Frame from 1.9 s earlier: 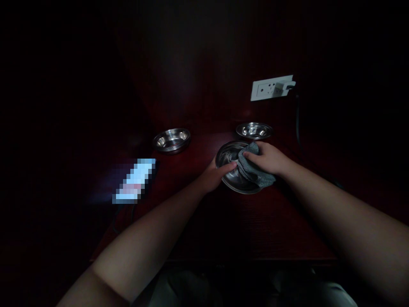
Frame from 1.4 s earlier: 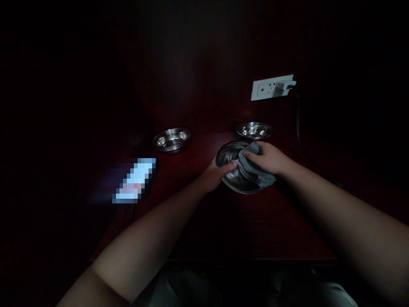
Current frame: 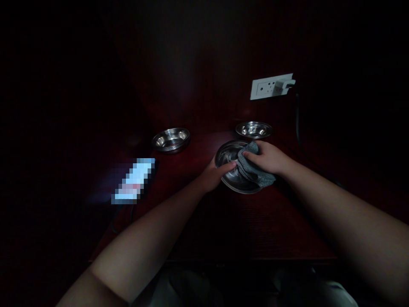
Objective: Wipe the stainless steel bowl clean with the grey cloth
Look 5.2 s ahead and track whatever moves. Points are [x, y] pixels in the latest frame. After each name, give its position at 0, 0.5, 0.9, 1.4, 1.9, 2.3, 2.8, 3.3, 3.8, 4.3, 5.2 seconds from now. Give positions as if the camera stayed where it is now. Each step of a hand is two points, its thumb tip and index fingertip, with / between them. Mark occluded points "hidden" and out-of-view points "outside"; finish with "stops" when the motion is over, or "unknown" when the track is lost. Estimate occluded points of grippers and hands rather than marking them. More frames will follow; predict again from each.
left hand: [237, 163]/[234, 151] [238, 163]/[235, 151] [238, 163]/[235, 149] [238, 162]/[235, 150] [233, 158]/[237, 152] [227, 153]/[237, 152] [224, 153]/[228, 147] [228, 153]/[229, 147] stops
right hand: [243, 153]/[246, 152] [243, 153]/[246, 152] [243, 153]/[245, 151] [243, 153]/[246, 152] [244, 150]/[246, 153] [243, 149]/[245, 152] [248, 143]/[246, 145] [246, 146]/[244, 148] stops

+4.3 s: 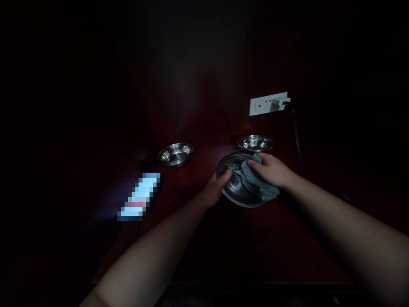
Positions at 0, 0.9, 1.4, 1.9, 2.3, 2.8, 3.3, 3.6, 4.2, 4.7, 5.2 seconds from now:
stainless steel bowl: [243, 180] [244, 181] [244, 181] [244, 181] [245, 183] [256, 211] [244, 176] [237, 170] [254, 193] [250, 192] [237, 172]
grey cloth: [259, 180] [260, 180] [260, 180] [260, 178] [262, 179] [267, 195] [260, 173] [257, 174] [268, 185] [264, 183] [257, 176]
left hand: [232, 170]/[236, 165] [233, 170]/[236, 165] [234, 171]/[237, 165] [235, 172]/[237, 165] [230, 177]/[235, 176] [235, 190]/[238, 195] [217, 163]/[239, 168] [234, 178]/[230, 164] [231, 193]/[238, 191] [223, 165]/[246, 178] [234, 171]/[228, 161]
right hand: [248, 161]/[248, 164] [247, 162]/[248, 164] [248, 161]/[249, 164] [249, 158]/[248, 163] [251, 154]/[249, 161] [242, 177]/[243, 182] [249, 155]/[250, 160] [249, 154]/[251, 161] [246, 168]/[248, 172] [245, 165]/[247, 169] [247, 158]/[247, 163]

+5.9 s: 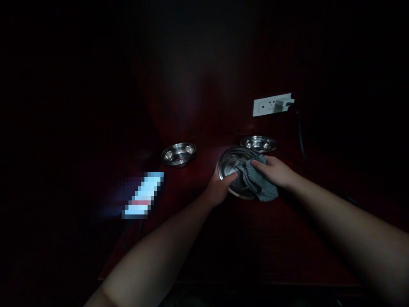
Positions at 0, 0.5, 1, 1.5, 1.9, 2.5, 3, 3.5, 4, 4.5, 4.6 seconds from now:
stainless steel bowl: [241, 173] [243, 177] [247, 182] [248, 182] [249, 182] [248, 183] [248, 183] [250, 185] stops
grey cloth: [259, 180] [261, 181] [263, 182] [263, 182] [264, 182] stops
left hand: [239, 173]/[231, 158] [240, 177]/[234, 162] [242, 178]/[239, 166] [241, 178]/[240, 166] [241, 178]/[240, 167] [241, 178]/[239, 167] [242, 179]/[240, 166] [244, 181]/[243, 167] stops

